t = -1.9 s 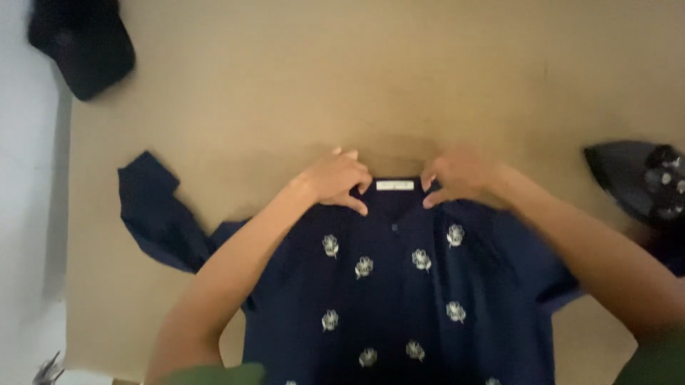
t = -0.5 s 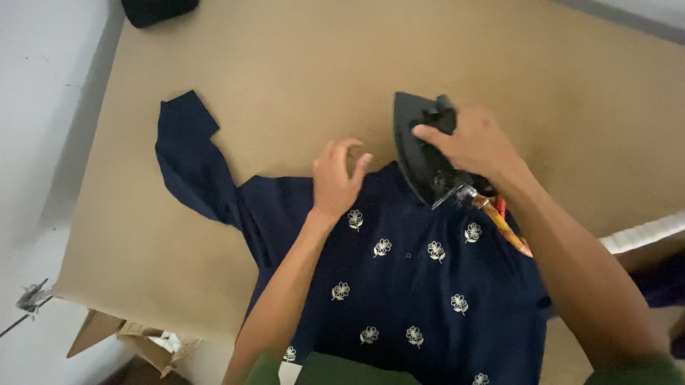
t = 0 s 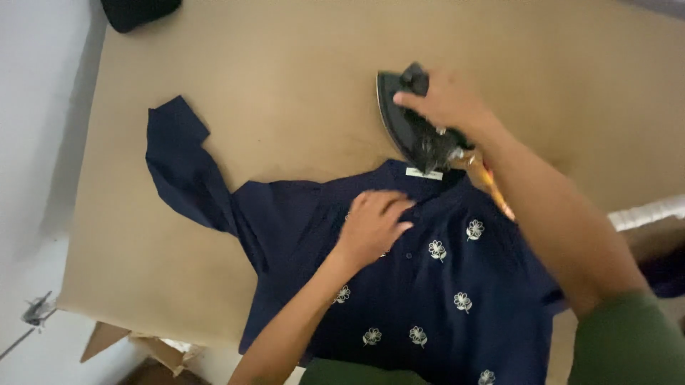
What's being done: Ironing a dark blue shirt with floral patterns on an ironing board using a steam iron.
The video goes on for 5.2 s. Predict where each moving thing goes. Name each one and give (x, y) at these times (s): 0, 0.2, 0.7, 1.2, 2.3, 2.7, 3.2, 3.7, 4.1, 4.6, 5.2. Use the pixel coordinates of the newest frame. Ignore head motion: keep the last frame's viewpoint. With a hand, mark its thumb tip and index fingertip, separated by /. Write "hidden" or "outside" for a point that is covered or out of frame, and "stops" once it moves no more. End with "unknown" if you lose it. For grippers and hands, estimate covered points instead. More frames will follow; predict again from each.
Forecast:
dark blue shirt with white flowers: (407, 289) (404, 289) (398, 304) (391, 297) (391, 284) (396, 306) (393, 339) (414, 321) (429, 321) (413, 294) (402, 289)
black steam iron: (420, 120) (473, 109) (425, 289) (419, 309) (335, 318) (299, 348) (314, 364) outside outside outside (496, 255)
left hand: (406, 224)/(405, 203) (419, 224)/(411, 201) (426, 214)/(413, 203) (428, 210)/(413, 190) (304, 171)/(304, 170) (260, 218)/(244, 207) (200, 305)/(197, 296) (581, 315)/(577, 283) (602, 272)/(595, 258) (518, 215)/(497, 196) (519, 200)/(495, 190)
right hand: (394, 100)/(416, 90) (461, 79)/(469, 102) (413, 274)/(436, 277) (397, 301)/(427, 289) (303, 350)/(324, 322) (269, 348)/(299, 318) (284, 363)/(306, 327) outside (562, 369)/(569, 352) outside/(633, 377) (460, 261)/(479, 256)

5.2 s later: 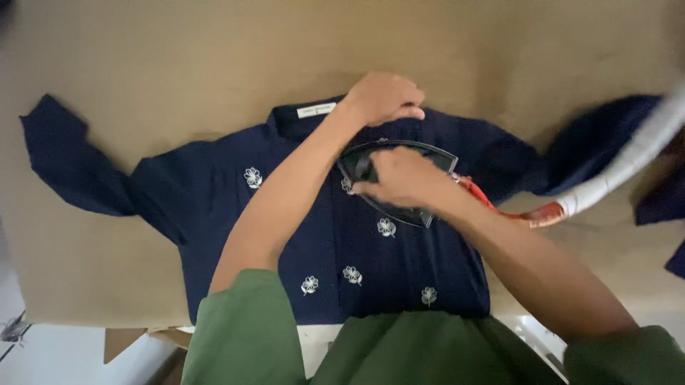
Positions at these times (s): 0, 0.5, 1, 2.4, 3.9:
dark blue shirt with white flowers: (332, 235) (336, 240) (327, 245) (325, 234) (319, 283)
black steam iron: (398, 180) (456, 282) (579, 265) (496, 310) (496, 310)
left hand: (426, 116)/(404, 111) (428, 116)/(420, 100) (241, 166)/(221, 154) (375, 326)/(376, 311) (470, 235)/(462, 225)
right hand: (356, 194)/(381, 184) (425, 301)/(446, 287) (567, 234)/(593, 222) (511, 262)/(518, 251) (442, 349)/(443, 347)

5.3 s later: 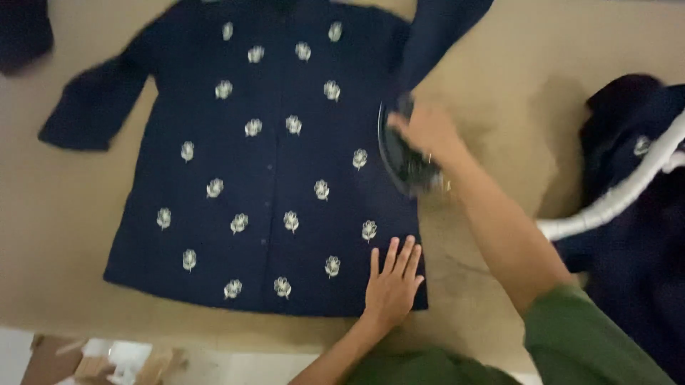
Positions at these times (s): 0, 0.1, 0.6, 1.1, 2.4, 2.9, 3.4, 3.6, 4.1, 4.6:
dark blue shirt with white flowers: (273, 155) (273, 155) (273, 155) (273, 155) (273, 155) (273, 155) (264, 168) (258, 174) (200, 162) (266, 152)
black steam iron: (410, 147) (413, 134) (413, 252) (378, 303) (309, 148) (298, 161) (261, 289) (229, 293) (178, 275) (178, 295)
left hand: (421, 280)/(418, 248) (425, 294)/(422, 258) (377, 307)/(370, 275) (280, 317)/(265, 297) (259, 308)/(264, 301) (220, 327)/(235, 314) (140, 261)/(143, 277) (129, 259)/(132, 263) (52, 247)/(68, 252) (178, 52)/(177, 57)
right hand: (391, 121)/(417, 103) (391, 103)/(422, 84) (392, 234)/(411, 228) (338, 338)/(353, 301) (264, 114)/(287, 124) (242, 146)/(261, 155) (191, 303)/(228, 290) (158, 303)/(189, 295) (99, 299)/(136, 270) (127, 311)/(145, 300)

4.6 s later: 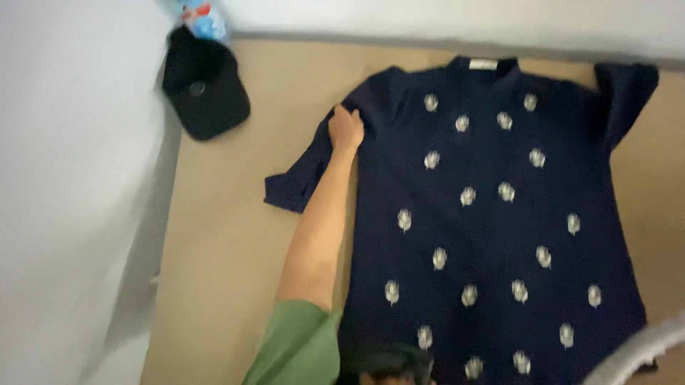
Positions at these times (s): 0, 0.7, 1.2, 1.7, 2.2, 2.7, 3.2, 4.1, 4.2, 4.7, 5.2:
dark blue shirt with white flowers: (487, 214) (495, 209) (502, 222) (497, 215) (499, 204) (491, 208) stops
black steam iron: (387, 366) (380, 193) (383, 357) (462, 284) (431, 281) (530, 335) (554, 232) (618, 288) (625, 266) (607, 371) outside
left hand: (359, 109)/(351, 112) (354, 341)/(359, 356) (321, 275)/(314, 284) (365, 239)/(353, 237) (352, 349)/(341, 348) (515, 362)/(504, 347) (559, 383)/(534, 351) (580, 353)/(566, 327) (577, 363)/(564, 334) outside/(490, 361) (507, 354)/(498, 336)
right hand: outside/(366, 376) (354, 183)/(375, 178) (353, 372)/(376, 360) (446, 255)/(472, 253) (407, 267)/(425, 257) (515, 335)/(524, 320) (530, 224)/(535, 207) (599, 288)/(595, 265) (607, 265)/(606, 242) outside/(586, 358) outside/(582, 383)

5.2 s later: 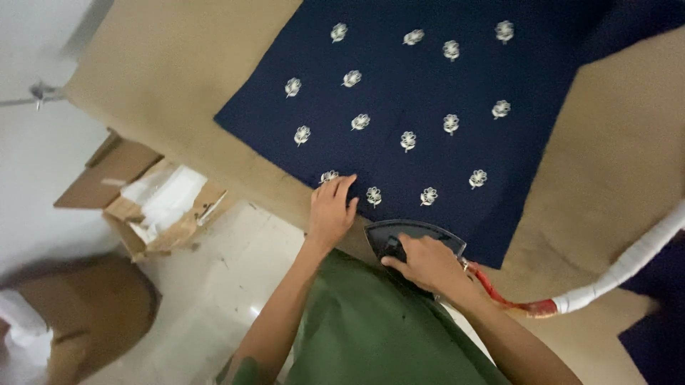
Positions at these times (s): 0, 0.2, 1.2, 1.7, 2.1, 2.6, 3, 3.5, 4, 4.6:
black steam iron: (415, 249) (417, 252) (404, 148) (353, 215) (347, 241) (418, 180) (422, 218) (414, 189) (362, 186) (512, 294)
left hand: (358, 201)/(357, 178) (354, 204)/(354, 184) (448, 1)/(453, 0) (472, 9)/outside unknown
right hand: (382, 263)/(401, 241) (393, 253)/(416, 236) (407, 76)/(427, 99) (340, 172)/(368, 183) (326, 213)/(349, 222) (415, 127)/(431, 142) (413, 168)/(426, 188) (384, 171)/(399, 162) (311, 188)/(334, 175) (507, 283)/(531, 294)

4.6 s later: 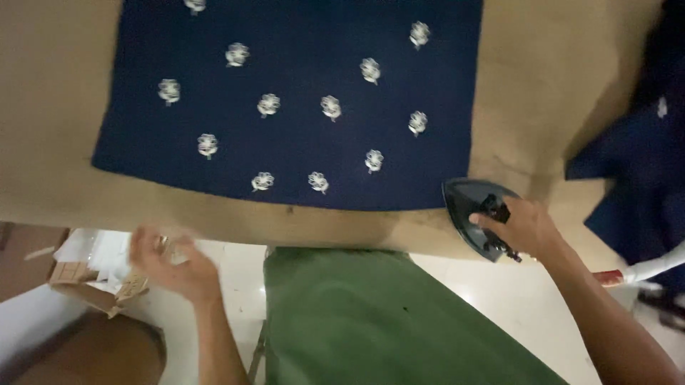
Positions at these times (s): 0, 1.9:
dark blue shirt with white flowers: (300, 59) (309, 194)
black steam iron: (482, 217) (549, 121)
right hand: (473, 224)/(498, 223) (457, 263)/(453, 250)

